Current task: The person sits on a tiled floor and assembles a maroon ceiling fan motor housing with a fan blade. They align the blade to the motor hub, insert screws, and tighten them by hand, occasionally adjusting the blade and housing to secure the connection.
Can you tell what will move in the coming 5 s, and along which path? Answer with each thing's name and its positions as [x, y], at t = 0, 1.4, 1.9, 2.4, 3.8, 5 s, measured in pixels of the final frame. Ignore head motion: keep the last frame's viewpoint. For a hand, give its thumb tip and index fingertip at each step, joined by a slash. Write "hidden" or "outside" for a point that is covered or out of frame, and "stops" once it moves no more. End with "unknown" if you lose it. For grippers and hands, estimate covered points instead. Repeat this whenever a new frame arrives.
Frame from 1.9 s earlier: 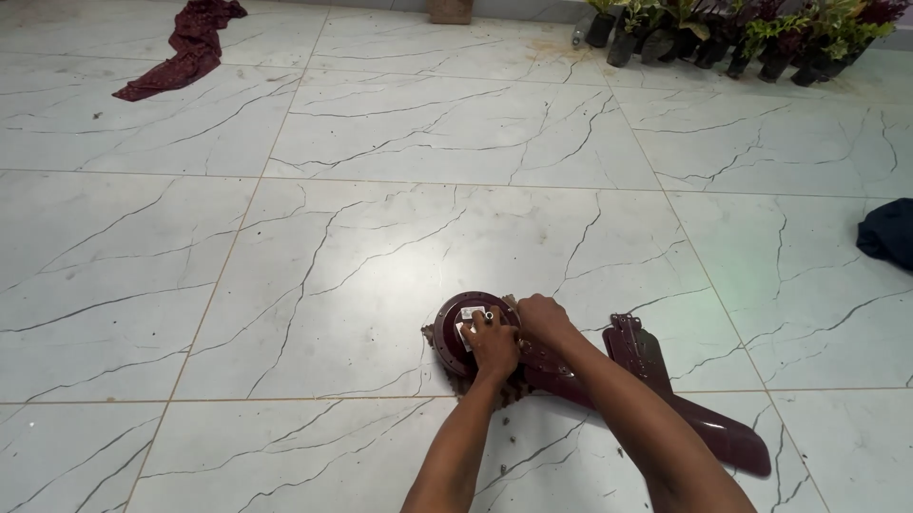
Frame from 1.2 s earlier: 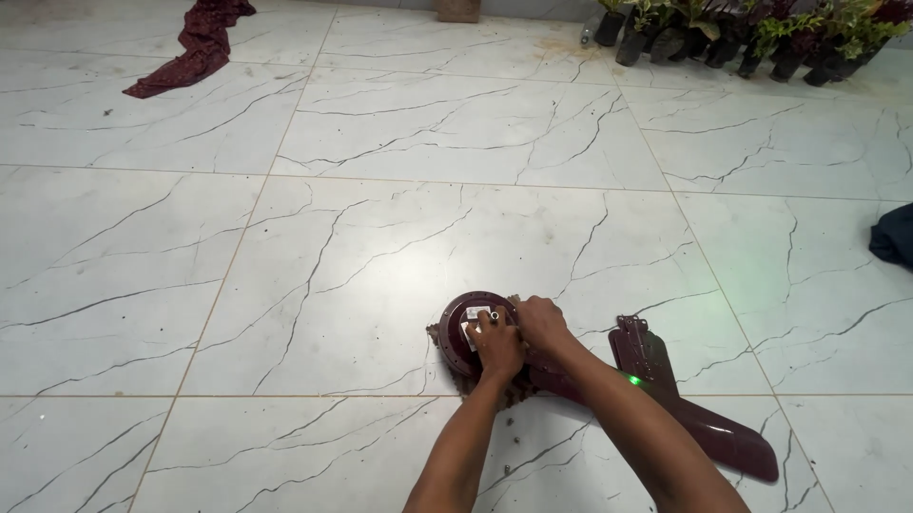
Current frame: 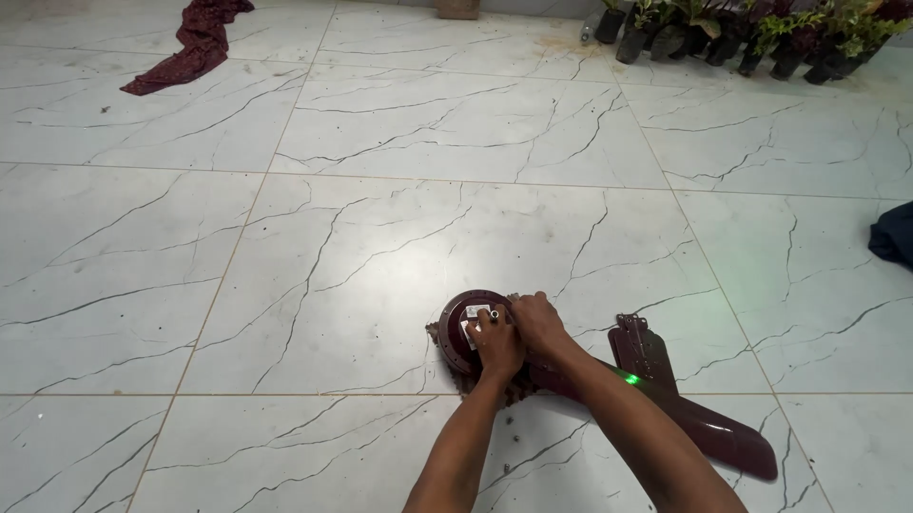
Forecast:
right hand: [520, 320]/[516, 305] [520, 331]/[512, 300] [544, 332]/[552, 325] [520, 315]/[517, 308] [526, 331]/[531, 323] [522, 338]/[535, 331]

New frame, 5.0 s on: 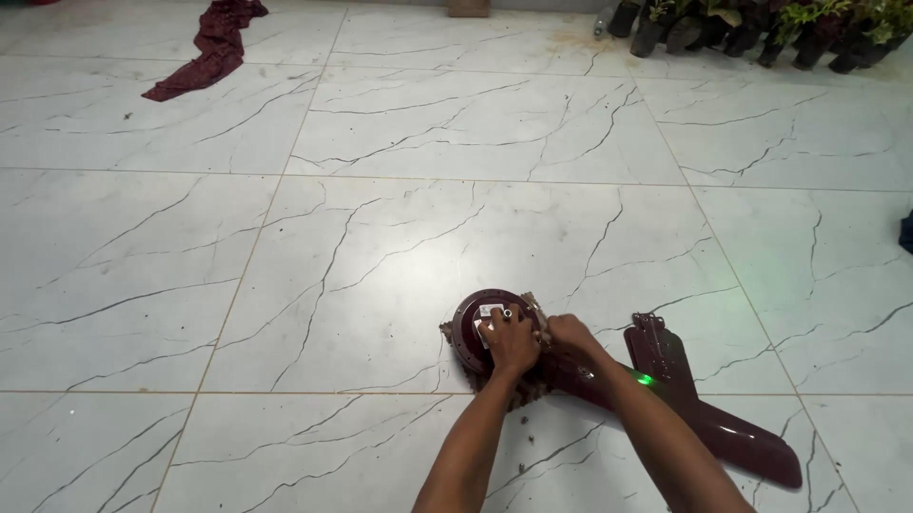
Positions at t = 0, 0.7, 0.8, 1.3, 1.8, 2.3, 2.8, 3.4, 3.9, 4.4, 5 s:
left hand: [536, 335]/[527, 333] [534, 334]/[532, 328] [536, 336]/[533, 329] [530, 345]/[533, 331] [536, 338]/[530, 330] [525, 352]/[530, 327] [521, 354]/[529, 327] [522, 360]/[533, 318] [524, 351]/[535, 307] [528, 356]/[530, 306] [537, 360]/[529, 307]

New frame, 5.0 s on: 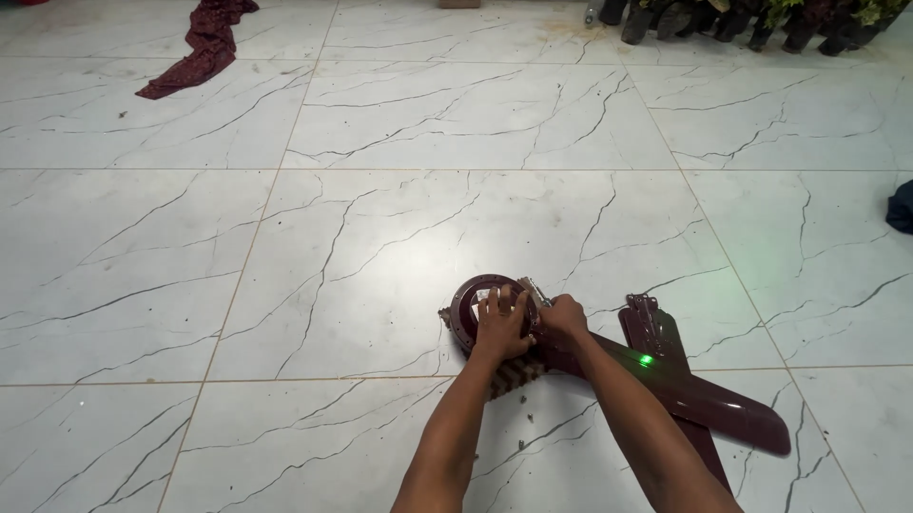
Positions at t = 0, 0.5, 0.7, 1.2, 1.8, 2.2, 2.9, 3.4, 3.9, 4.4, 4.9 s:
left hand: [532, 342]/[523, 290] [532, 351]/[524, 302] [537, 351]/[529, 304] [538, 353]/[529, 310] [535, 351]/[525, 308] [530, 341]/[525, 307] [517, 333]/[524, 303] [514, 337]/[523, 304] [514, 338]/[523, 306] [520, 342]/[522, 307] [522, 336]/[530, 308]

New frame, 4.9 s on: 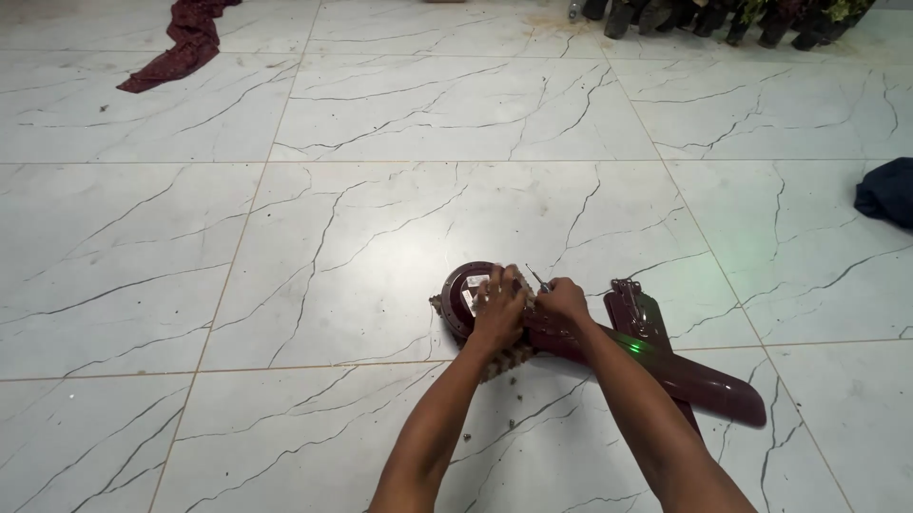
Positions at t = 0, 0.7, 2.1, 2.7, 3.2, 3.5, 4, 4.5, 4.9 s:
small metal wrench: [541, 282] [542, 300] [528, 336] [519, 354] [521, 364] [523, 369] [529, 349] [541, 297] [536, 295]
left hand: [516, 318]/[523, 291] [502, 318]/[499, 311] [521, 369]/[522, 370] [521, 382]/[518, 382] [517, 385]/[515, 383] [518, 385]/[513, 385] [526, 369]/[523, 359] [535, 320]/[542, 298] [525, 310]/[528, 291]
right hand: [538, 295]/[546, 301] [541, 316]/[543, 311] [531, 356]/[536, 352] [524, 373]/[526, 370] [519, 379]/[524, 382] [523, 378]/[526, 380] [531, 356]/[537, 366] [541, 306]/[543, 303] [537, 306]/[551, 303]

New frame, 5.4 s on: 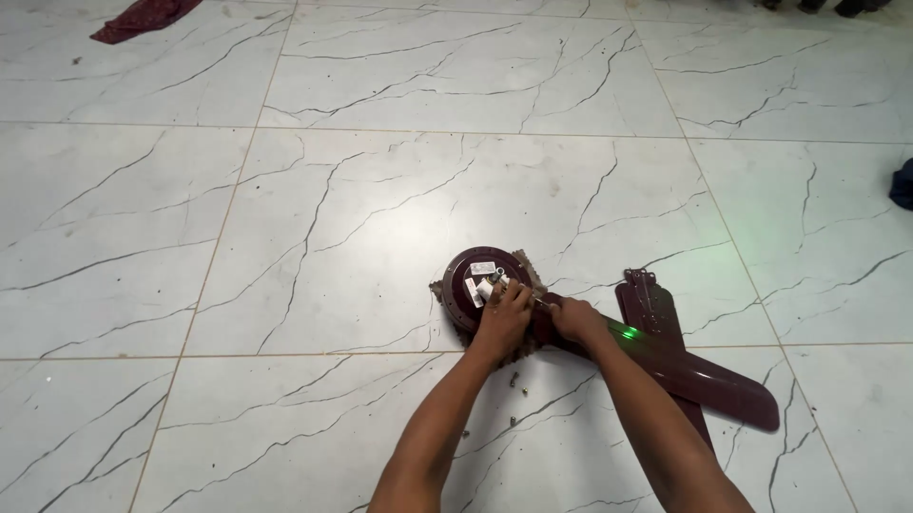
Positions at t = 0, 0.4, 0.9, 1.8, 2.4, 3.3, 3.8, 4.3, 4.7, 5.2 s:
left hand: [520, 315]/[527, 300] [519, 316]/[523, 307] [521, 323]/[523, 317] [515, 323]/[523, 319] [514, 324]/[524, 317] [517, 327]/[526, 317] [517, 331]/[524, 315] [524, 340]/[526, 316] stops
right hand: [552, 306]/[561, 309] [562, 308]/[564, 306] [555, 308]/[559, 306] [546, 317]/[554, 313] [550, 315]/[554, 309] [545, 317]/[548, 309] [544, 315]/[546, 306] [542, 316]/[544, 308] [538, 323]/[545, 313] [538, 325]/[539, 320]

